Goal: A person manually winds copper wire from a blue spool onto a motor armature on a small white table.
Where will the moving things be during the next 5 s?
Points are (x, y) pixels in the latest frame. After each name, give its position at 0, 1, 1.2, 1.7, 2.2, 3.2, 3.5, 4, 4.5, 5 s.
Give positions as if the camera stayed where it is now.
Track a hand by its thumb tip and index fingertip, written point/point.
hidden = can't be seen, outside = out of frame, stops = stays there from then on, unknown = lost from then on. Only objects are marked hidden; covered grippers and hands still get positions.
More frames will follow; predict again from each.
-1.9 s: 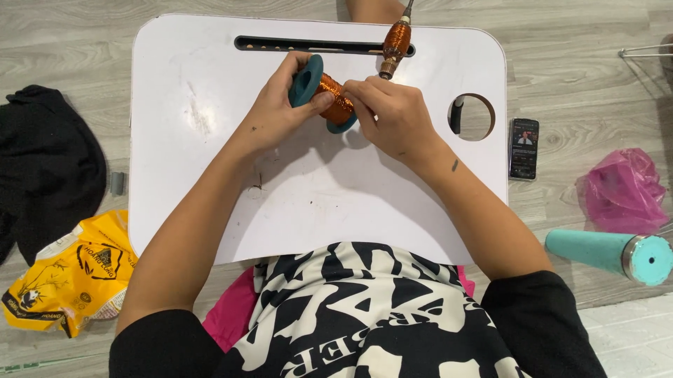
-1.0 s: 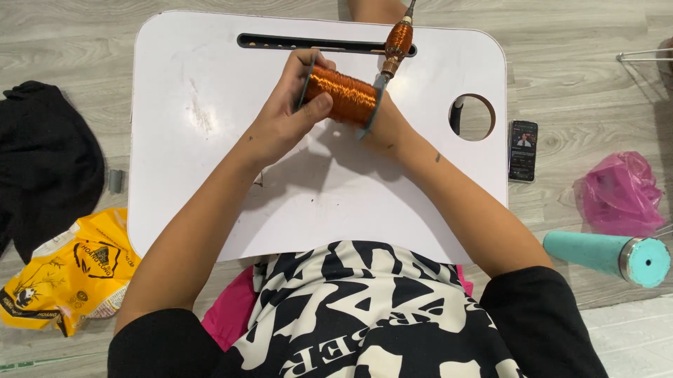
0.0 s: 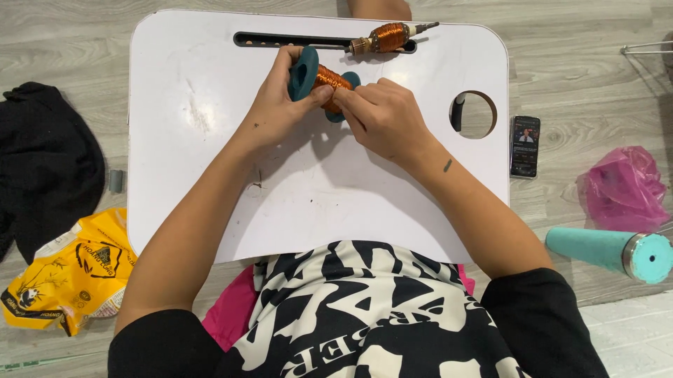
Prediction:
blue spool of copper wire: (324, 84) (334, 113) (335, 114) (323, 97) (319, 95) (326, 93) (323, 93) (301, 86) (264, 56) (191, 25)
left hand: (334, 90)/(315, 58) (329, 130)/(338, 80) (330, 130)/(342, 80) (309, 93)/(320, 53) (299, 79)/(320, 46) (325, 98)/(331, 78) (336, 106)/(331, 82) (325, 102)/(315, 81) (286, 74)/(272, 52) (216, 38)/(196, 18)
right hand: (344, 100)/(339, 95) (360, 96)/(351, 95) (359, 97)/(351, 96) (354, 93)/(344, 93) (346, 95)/(346, 87) (343, 98)/(346, 98) (341, 104)/(344, 100) (339, 109)/(334, 102) (414, 53)/(408, 8) (411, 46)/(410, 44)

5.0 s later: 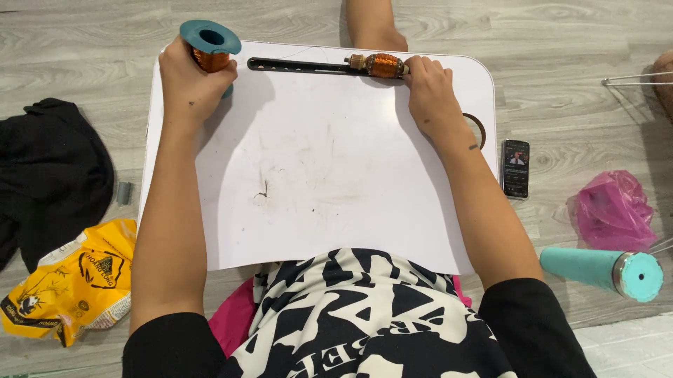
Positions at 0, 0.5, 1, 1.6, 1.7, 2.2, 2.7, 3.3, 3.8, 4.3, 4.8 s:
blue spool of copper wire: (211, 54) (88, 39) (101, 35) (260, 100) (278, 111) (337, 179) (341, 150) (326, 129) (341, 173) (308, 108) (295, 101)
copper-wound motor armature: (384, 66) (399, 64) (397, 66) stops
left hand: (232, 65)/(216, 47) (115, 39)/(89, 35) (137, 34)/(107, 26) (272, 142)/(266, 103) (287, 154)/(284, 115) (324, 209)/(336, 148) (341, 167)/(330, 122) (324, 150)/(318, 115) (331, 191)/(327, 137) (302, 125)/(277, 76) (283, 116)/(265, 67)
right hand: (407, 76)/(406, 74) (424, 72)/(423, 73) (424, 79)/(416, 58) (321, 142)/(312, 94) (321, 154)/(310, 130) (345, 138)/(348, 147) (363, 132)/(358, 130) (354, 158)/(346, 155) (355, 122)/(346, 120) (342, 154)/(345, 158) (343, 155)/(345, 156)

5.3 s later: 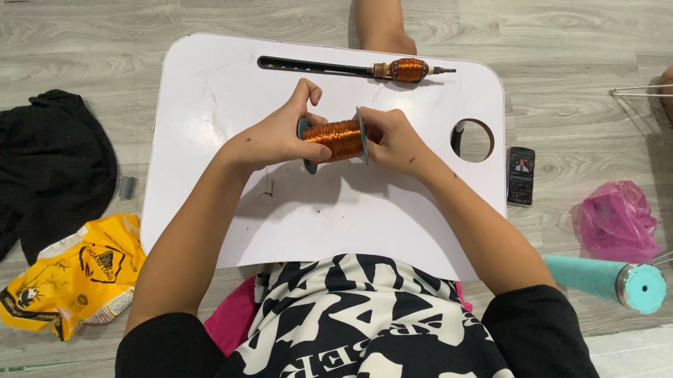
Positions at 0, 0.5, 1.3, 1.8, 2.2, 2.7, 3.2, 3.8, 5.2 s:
blue spool of copper wire: (334, 140) (348, 168) (327, 100) (325, 101) (335, 116) (344, 156) (354, 173) (343, 141) (340, 110)
left hand: (326, 154)/(314, 104) (346, 182)/(334, 136) (322, 120)/(298, 79) (318, 117)/(300, 80) (330, 136)/(316, 93) (330, 172)/(332, 116) (352, 188)/(341, 136) (348, 157)/(327, 110) (328, 129)/(328, 80)
right hand: (349, 138)/(353, 136) (359, 115)/(357, 114) (349, 141)/(354, 140) (350, 136)/(354, 139) (353, 137)/(344, 128) (354, 136)/(353, 133) (356, 133)/(352, 132) (351, 145)/(350, 145) (365, 126)/(357, 124)

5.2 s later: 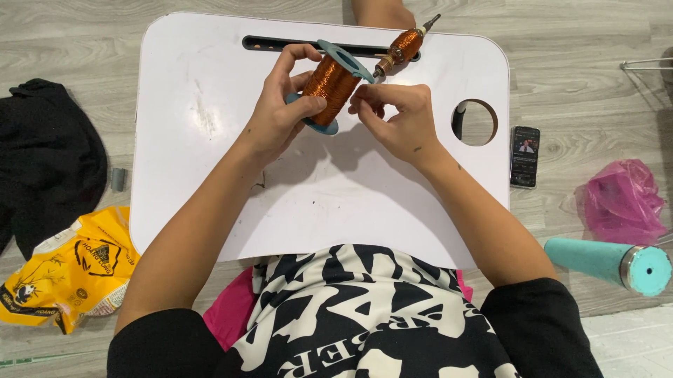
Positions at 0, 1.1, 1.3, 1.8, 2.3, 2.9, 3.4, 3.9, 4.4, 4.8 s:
blue spool of copper wire: (332, 88) (330, 92) (328, 97) (329, 102) (335, 124) (323, 89) (315, 71) (326, 82) (328, 91) (334, 89)
left hand: (320, 111)/(318, 55) (309, 108)/(334, 68) (326, 108)/(341, 76) (327, 102)/(341, 88) (329, 145)/(348, 90) (322, 93)/(308, 62) (309, 69)/(294, 59) (337, 97)/(324, 49) (331, 111)/(341, 53) (341, 112)/(354, 60)
right hand: (360, 106)/(351, 104) (358, 104)/(353, 105) (356, 104)/(351, 105) (357, 99)/(355, 96) (363, 94)/(359, 94) (359, 115)/(339, 105) (337, 117)/(331, 113) (337, 120)/(339, 121) (342, 117)/(347, 117) (355, 113)/(358, 108)

